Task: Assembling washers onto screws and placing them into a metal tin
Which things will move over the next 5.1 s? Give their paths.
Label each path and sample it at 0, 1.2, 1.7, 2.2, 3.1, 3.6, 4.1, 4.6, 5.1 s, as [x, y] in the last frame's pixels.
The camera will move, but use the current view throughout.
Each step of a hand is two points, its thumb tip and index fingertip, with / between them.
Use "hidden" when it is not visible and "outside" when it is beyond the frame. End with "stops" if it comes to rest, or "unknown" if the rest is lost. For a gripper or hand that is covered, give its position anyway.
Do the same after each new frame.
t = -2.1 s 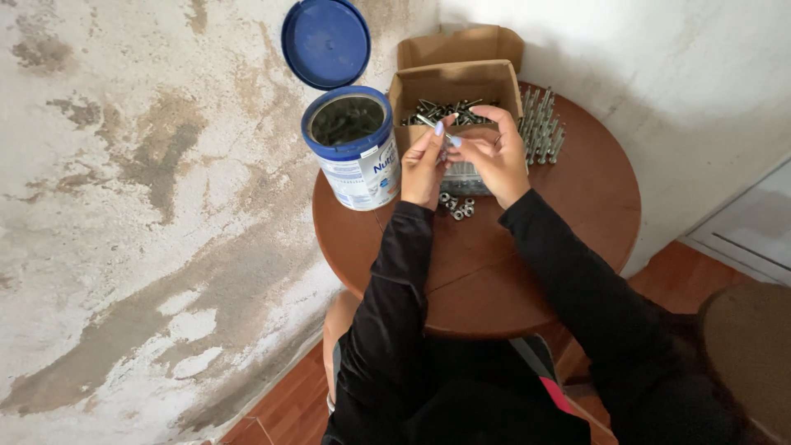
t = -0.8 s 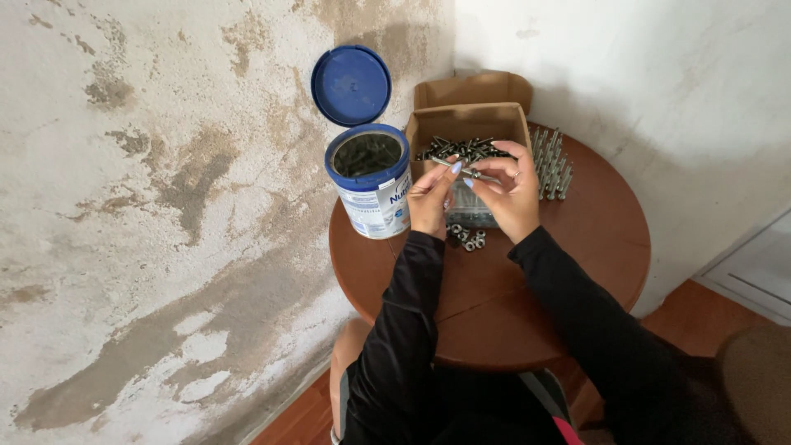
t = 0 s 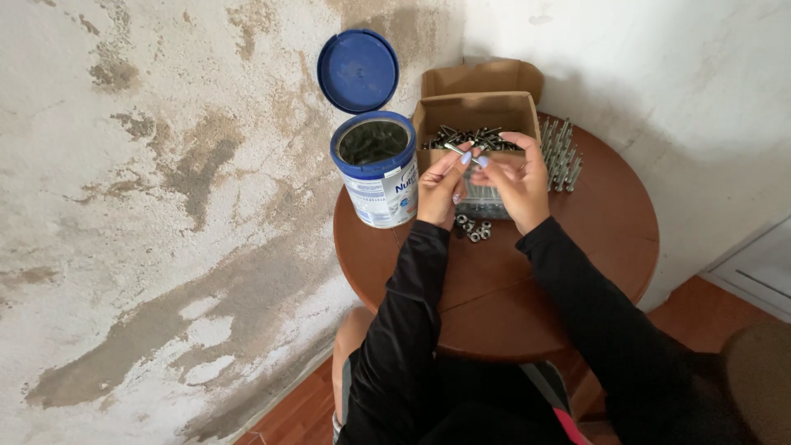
long silver screw with nut: [465, 155] [470, 162] [472, 160] [473, 162] [469, 161] [476, 163] [471, 161] [483, 164] [477, 167]
left hand: [467, 156]/[467, 142] [451, 155]/[446, 157] [454, 154]/[448, 148] [456, 157]/[452, 160] [460, 157]/[452, 142] [457, 159]/[453, 156] [462, 157]/[458, 143] [469, 158]/[464, 151] [470, 162]/[463, 150]
right hand: [477, 167]/[499, 134] [478, 169]/[508, 134] [479, 166]/[507, 134] [476, 170]/[508, 131] [479, 166]/[510, 135] [478, 170]/[515, 127] [485, 163]/[509, 133] [484, 168]/[523, 126] [489, 161]/[509, 132]

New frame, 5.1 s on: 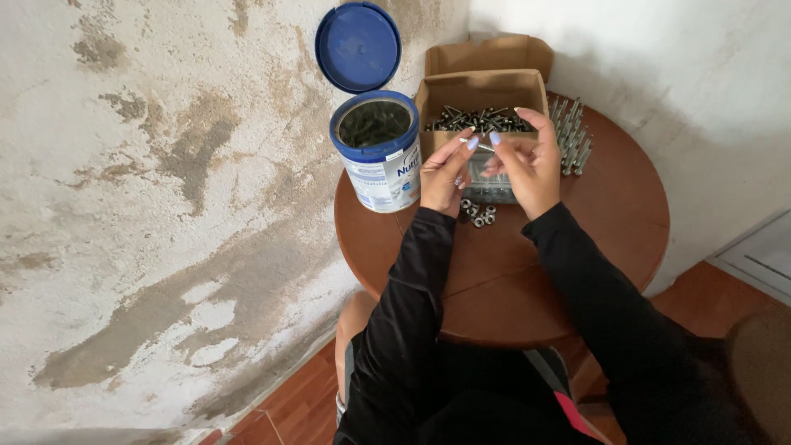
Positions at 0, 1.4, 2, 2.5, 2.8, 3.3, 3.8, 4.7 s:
long silver screw with nut: [482, 146] [469, 135] stops
right hand: [494, 140]/[517, 109] [490, 146]/[492, 124] [489, 146]/[490, 129] [494, 143]/[492, 132] [486, 149]/[496, 129] [487, 151]/[501, 126] [484, 153]/[502, 129] [493, 142]/[495, 132]

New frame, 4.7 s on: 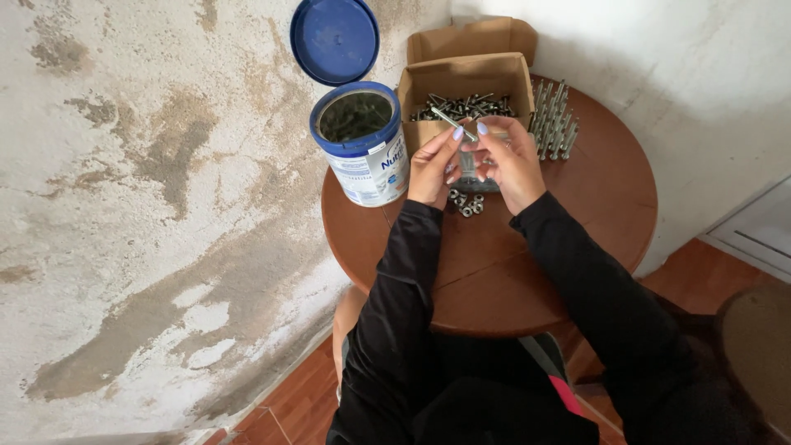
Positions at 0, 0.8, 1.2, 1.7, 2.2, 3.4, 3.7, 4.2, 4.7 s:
right hand: [477, 132]/[479, 121] [475, 137]/[489, 108] [481, 132]/[507, 94] [475, 137]/[503, 96] [472, 140]/[495, 98] [467, 138]/[494, 100] [473, 134]/[477, 112] [463, 140]/[485, 109] [465, 133]/[472, 117]

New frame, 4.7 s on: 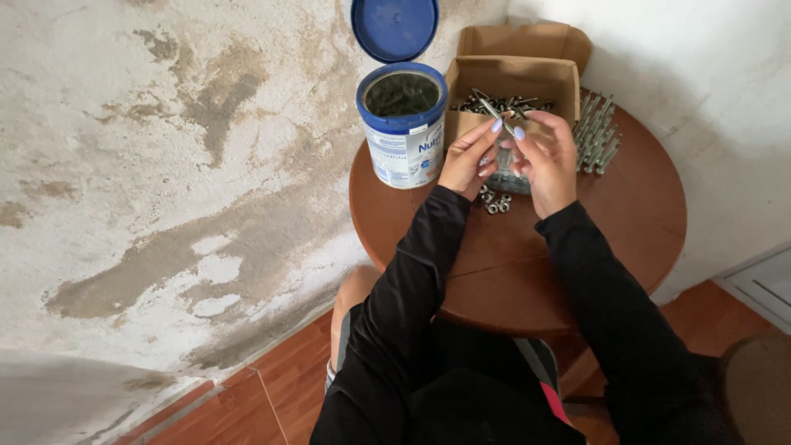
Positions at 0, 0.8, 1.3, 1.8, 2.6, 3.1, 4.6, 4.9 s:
long silver screw with nut: [497, 117] [498, 121] [498, 122] [497, 121] [497, 121] [503, 122] [512, 125] [512, 121]
left hand: [499, 128]/[501, 116] [499, 128]/[503, 117] [499, 129]/[501, 120] [498, 125]/[500, 118] [499, 122]/[499, 115] [505, 122]/[505, 113] [515, 129]/[510, 123] [516, 125]/[513, 117]
right hand: [516, 130]/[526, 115] [516, 136]/[532, 112] [513, 139]/[532, 112] [505, 141]/[548, 107] [513, 133]/[531, 113] [526, 126]/[525, 120] [530, 114]/[532, 113] [524, 120]/[541, 109]

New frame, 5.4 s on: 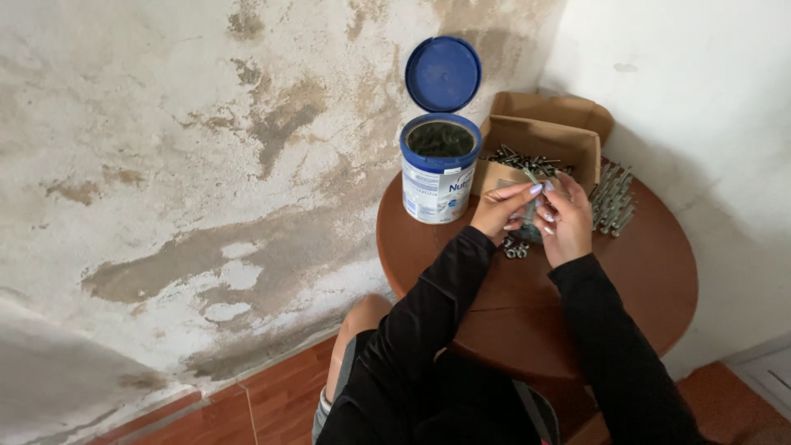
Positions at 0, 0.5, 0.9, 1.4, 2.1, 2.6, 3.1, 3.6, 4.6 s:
right hand: [545, 183]/[558, 174] [556, 178]/[570, 166] [559, 185]/[591, 170] [560, 189]/[582, 172] [549, 189]/[582, 170] [533, 196]/[533, 189] [530, 199]/[541, 188] [525, 198]/[561, 191] [527, 203]/[546, 185]

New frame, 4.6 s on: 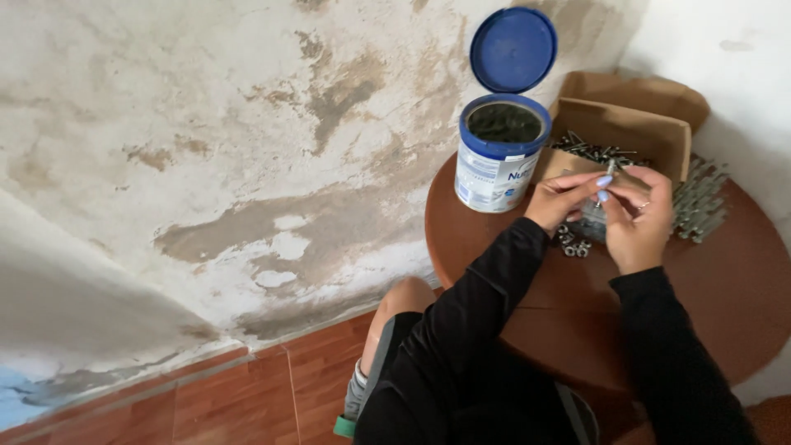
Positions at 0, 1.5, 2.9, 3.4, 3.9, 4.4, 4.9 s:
right hand: [602, 190]/[628, 171] [601, 194]/[642, 168] [602, 193]/[641, 168] [603, 187]/[638, 155] [603, 191]/[639, 161] stops

